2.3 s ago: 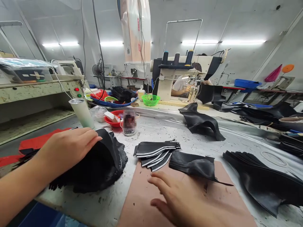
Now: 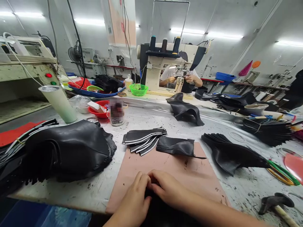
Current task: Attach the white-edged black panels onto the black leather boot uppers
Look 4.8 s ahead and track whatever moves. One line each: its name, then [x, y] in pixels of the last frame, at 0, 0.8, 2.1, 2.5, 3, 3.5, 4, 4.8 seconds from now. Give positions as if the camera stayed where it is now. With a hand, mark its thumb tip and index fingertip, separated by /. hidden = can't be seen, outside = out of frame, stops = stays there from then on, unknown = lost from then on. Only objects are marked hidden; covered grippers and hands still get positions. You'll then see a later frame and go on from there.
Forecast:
large white-edged black leather panel: [163, 213] [157, 217] [178, 204] [173, 202] [163, 197] [164, 200] [168, 201] [177, 204]
seamed black leather boot upper: [177, 148] [177, 148] [177, 148] [175, 147] [168, 165] stops
left hand: [146, 198]/[151, 188] [141, 187]/[145, 187] [148, 178]/[153, 184] [143, 193]/[151, 186] [149, 199]/[149, 189] [151, 208]/[151, 191] [154, 216]/[151, 189] [170, 207]/[163, 177]
right hand: [153, 186]/[147, 183] [144, 185]/[141, 187] [193, 178]/[197, 185] [180, 151]/[177, 156] [166, 173]/[164, 183] [167, 175]/[164, 185] [170, 172]/[174, 186] [171, 180]/[171, 182]

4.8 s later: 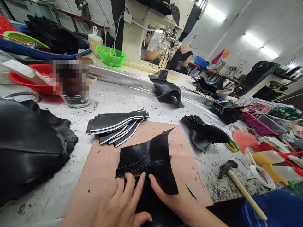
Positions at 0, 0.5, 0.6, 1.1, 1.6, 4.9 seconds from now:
large white-edged black leather panel: [159, 205] [167, 207] [169, 209] [172, 215] [172, 210] [169, 98]
seamed black leather boot upper: [149, 161] [150, 159] [147, 158] [145, 156] [144, 157] [154, 91]
narrow white-edged black panel: [116, 121] [116, 121] [116, 121] [116, 121] [116, 121] [110, 126]
left hand: [150, 209]/[142, 174] [158, 219]/[148, 178] [157, 214]/[149, 176] [161, 209]/[155, 175] [164, 211]/[168, 176] [81, 157]/[83, 142]
right hand: [152, 177]/[151, 179] [173, 170]/[168, 157] [173, 164]/[167, 153] [171, 169]/[167, 161] [180, 167]/[173, 157] [100, 130]/[92, 131]

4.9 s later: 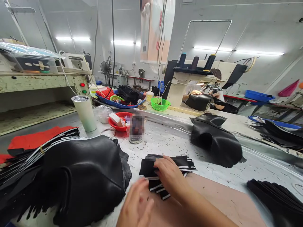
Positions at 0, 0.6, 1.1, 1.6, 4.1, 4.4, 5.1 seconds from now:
narrow white-edged black panel: [163, 166] outside outside outside hidden hidden outside
left hand: [148, 195]/[147, 178] outside outside outside unknown
right hand: [159, 170]/[153, 169] outside outside outside [277, 204]/[270, 200] [272, 205]/[266, 195] [296, 216]/[284, 200]

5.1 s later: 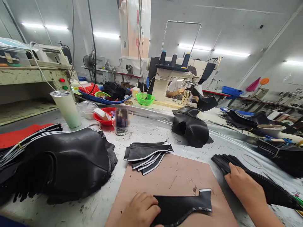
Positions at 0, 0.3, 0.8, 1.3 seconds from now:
curved black leather boot piece: [249, 186] [249, 186] [248, 184] [239, 185]
left hand: outside/[160, 213] [163, 223]/[161, 213] [161, 215]/[161, 208] [160, 212]/[161, 208]
right hand: [233, 173]/[229, 164] [228, 177]/[227, 174] [232, 169]/[229, 169] [231, 171]/[227, 172]

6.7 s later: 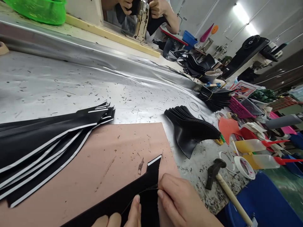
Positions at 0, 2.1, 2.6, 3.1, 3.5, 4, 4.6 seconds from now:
narrow white-edged black panel: [118, 201] outside stops
curved black leather boot piece: [148, 209] outside stops

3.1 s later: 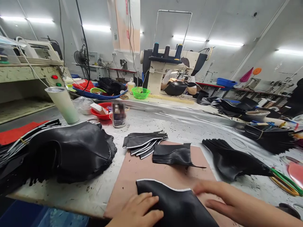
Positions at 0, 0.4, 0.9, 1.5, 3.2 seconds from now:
large white-edged black leather panel: [173, 205] [164, 205] [166, 211] [171, 209] [177, 208]
left hand: outside/[162, 220] [140, 200]/[147, 181] [150, 188]/[150, 186] [150, 183]/[154, 185] [161, 226]/[169, 220]

